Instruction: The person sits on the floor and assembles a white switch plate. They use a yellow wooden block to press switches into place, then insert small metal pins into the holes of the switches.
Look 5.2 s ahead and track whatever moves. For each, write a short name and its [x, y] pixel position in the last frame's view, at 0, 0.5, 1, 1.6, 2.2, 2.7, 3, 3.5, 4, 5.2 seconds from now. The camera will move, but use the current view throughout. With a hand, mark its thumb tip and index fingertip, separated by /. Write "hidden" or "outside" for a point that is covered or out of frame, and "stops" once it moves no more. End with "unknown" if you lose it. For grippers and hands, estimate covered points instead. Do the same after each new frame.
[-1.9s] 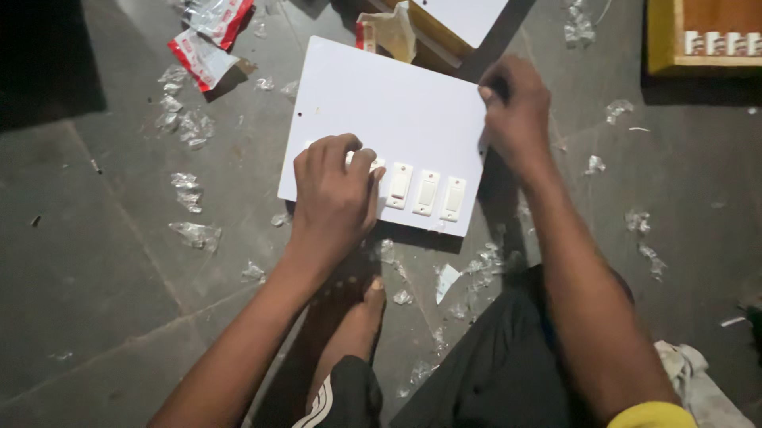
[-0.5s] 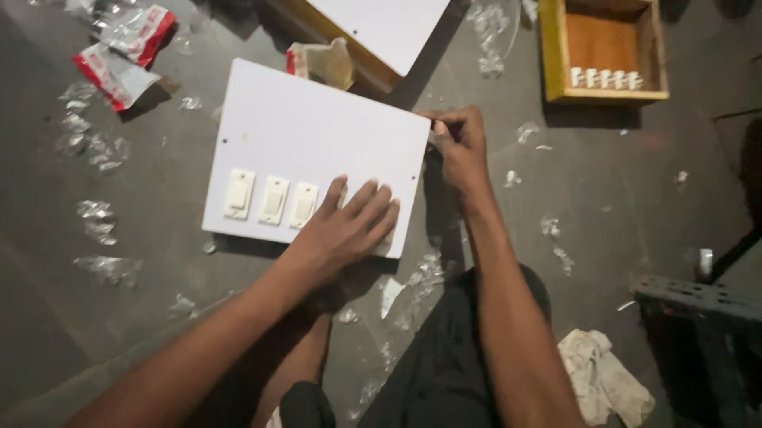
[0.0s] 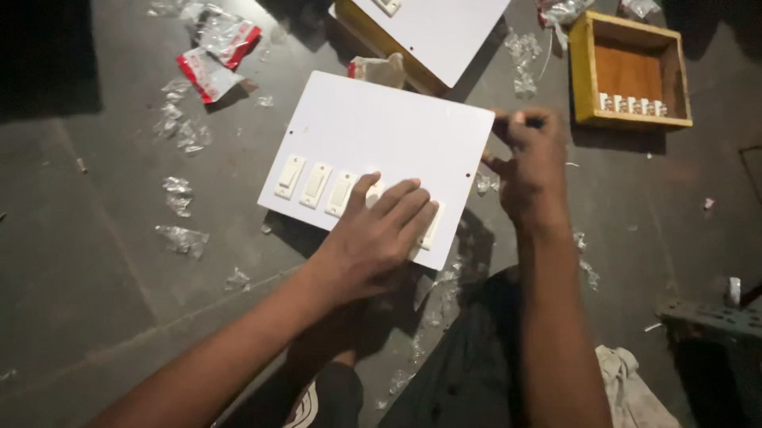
yellow wooden switch box with white switch plate: [377, 166] [359, 76] [338, 66] [341, 70] [344, 73] [338, 74] [341, 75] [339, 75] [344, 72] [337, 74]
left hand: [399, 260]/[428, 204] [364, 210]/[326, 121] [351, 208]/[299, 112] [351, 204]/[302, 111] [328, 199]/[305, 113] [337, 204]/[301, 116] [321, 204]/[302, 118] [327, 201]/[301, 119] [320, 201]/[302, 115] [318, 201]/[296, 115]
right hand: [516, 117]/[521, 113] [446, 34]/[454, 30] [351, 124]/[323, 113] [360, 139]/[332, 113] [364, 133]/[334, 119] [358, 124]/[348, 96] [346, 127]/[335, 100] [347, 132]/[342, 106] [357, 137]/[357, 103] [334, 137]/[345, 101]

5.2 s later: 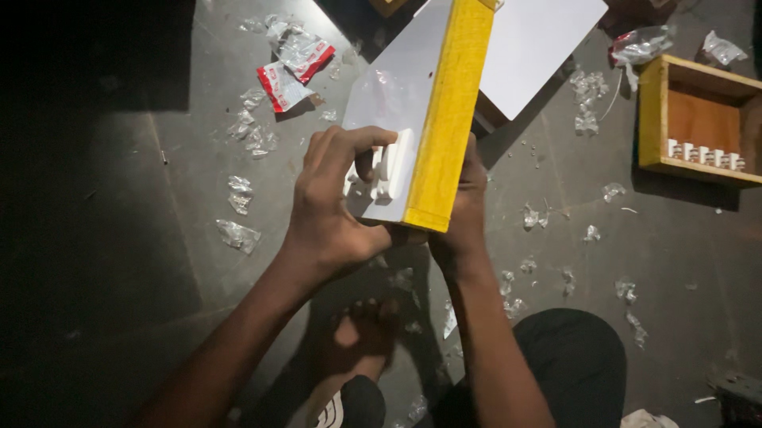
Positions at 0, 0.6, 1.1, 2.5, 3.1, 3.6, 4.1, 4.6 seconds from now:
yellow wooden switch box with white switch plate: [426, 109] [428, 102] [435, 103] [431, 111] [438, 94] [445, 103] [438, 101] [435, 100]
left hand: [391, 214]/[389, 138] [406, 211]/[380, 131] [429, 232]/[398, 123] [429, 231]/[415, 127] [432, 223]/[406, 125] [424, 235]/[416, 129] [413, 231]/[394, 129] [409, 232]/[391, 132]
right hand: [412, 161]/[425, 133] [520, 149]/[527, 143] [514, 163]/[527, 159] [416, 168]/[408, 142] [408, 152]/[406, 128] [395, 162]/[397, 134] [394, 176]/[403, 146] [397, 177]/[407, 142]

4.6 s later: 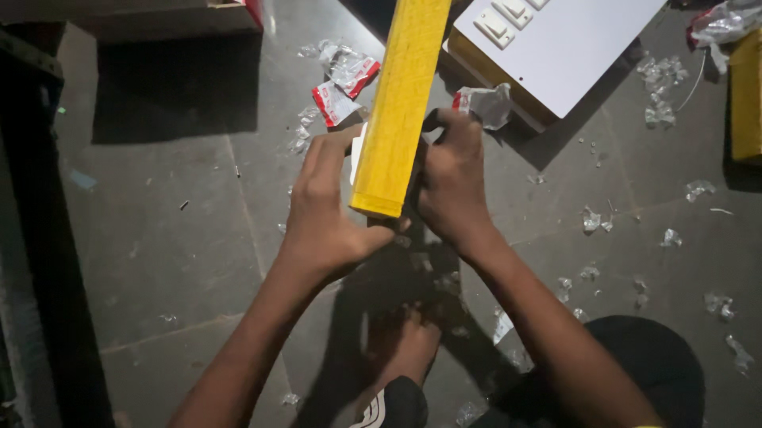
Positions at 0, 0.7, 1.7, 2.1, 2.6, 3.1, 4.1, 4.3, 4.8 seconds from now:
left hand: [396, 221]/[363, 131] [401, 225]/[369, 135] [416, 225]/[380, 155] [410, 222]/[369, 150] [418, 221]/[375, 144] [417, 221]/[376, 143] [413, 224]/[373, 151] [412, 220]/[370, 146] [416, 224]/[370, 144]
right hand: [400, 171]/[401, 137] [431, 181]/[432, 155] [572, 150]/[582, 146] [430, 163]/[431, 155] [400, 162]/[396, 141] [401, 162]/[396, 143] [398, 169]/[398, 143] [400, 168]/[401, 142] [401, 164]/[402, 138]

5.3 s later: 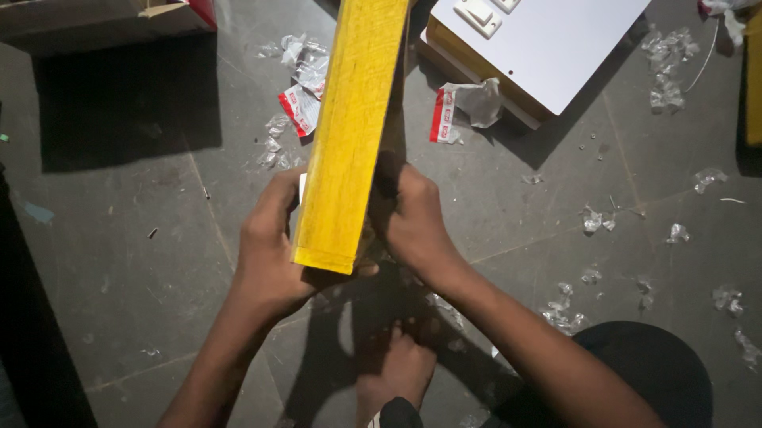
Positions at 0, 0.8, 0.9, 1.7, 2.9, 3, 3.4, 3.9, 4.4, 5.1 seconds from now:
right hand: [365, 190]/[361, 167] [375, 204]/[376, 165] [377, 197]/[377, 160] [365, 193]/[362, 165] [353, 187]/[358, 151] [358, 185]/[360, 150] [362, 190]/[364, 158] [360, 187]/[360, 154] [362, 188]/[360, 163] [357, 195]/[357, 168]

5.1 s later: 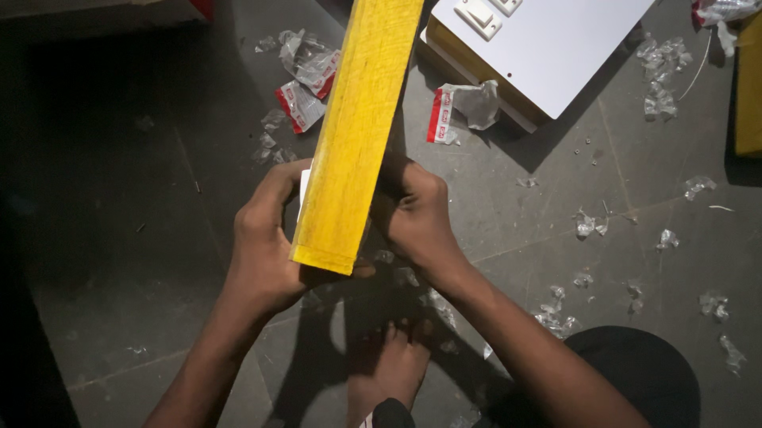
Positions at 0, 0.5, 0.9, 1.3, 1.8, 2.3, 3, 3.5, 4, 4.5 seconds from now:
yellow wooden switch box with white switch plate: [356, 126] [357, 126] [354, 127] [353, 128] [355, 129] [359, 128] [355, 130] [336, 129] [357, 138] [356, 144]
left hand: [376, 261]/[326, 167] [374, 261]/[321, 166] [374, 261]/[323, 168] [373, 261]/[325, 169] [373, 261]/[324, 164] [369, 251]/[322, 165] [361, 270]/[342, 193] [424, 338]/[420, 325] [368, 242]/[355, 200] [366, 256]/[337, 184]
right hand: [355, 192]/[356, 165] [354, 194]/[354, 165] [356, 187]/[352, 165] [363, 185]/[357, 163] [372, 195]/[363, 154] [384, 197]/[377, 164] [534, 173]/[541, 167] [578, 152]/[585, 147] [432, 194]/[432, 179] [367, 192]/[362, 174]

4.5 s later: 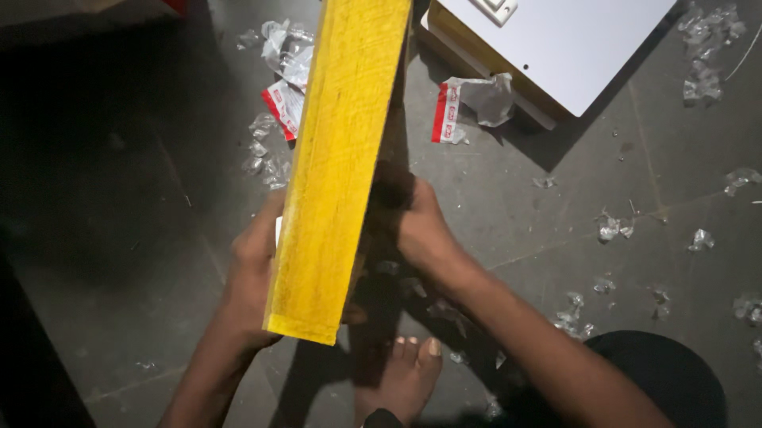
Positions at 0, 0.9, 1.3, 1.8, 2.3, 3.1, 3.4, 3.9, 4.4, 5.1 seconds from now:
yellow wooden switch box with white switch plate: [339, 155] [336, 151] [338, 152] [342, 149] [334, 135] [324, 134] [323, 142] [328, 143] [335, 149] [338, 153]
left hand: [354, 285]/[321, 200] [355, 301]/[322, 201] [351, 295]/[324, 200] [356, 300]/[325, 199] [357, 295]/[339, 227] [370, 286]/[349, 229] [368, 289]/[344, 223] [351, 274]/[341, 222] [343, 254]/[343, 218] [347, 252]/[346, 224]
right hand: [358, 202]/[352, 181] [355, 206]/[349, 175] [379, 204]/[374, 177] [388, 209]/[373, 179] [423, 208]/[407, 176] [600, 137]/[617, 139] [447, 196]/[451, 187] [357, 196]/[355, 187] [362, 200]/[360, 181] [385, 206]/[387, 173]

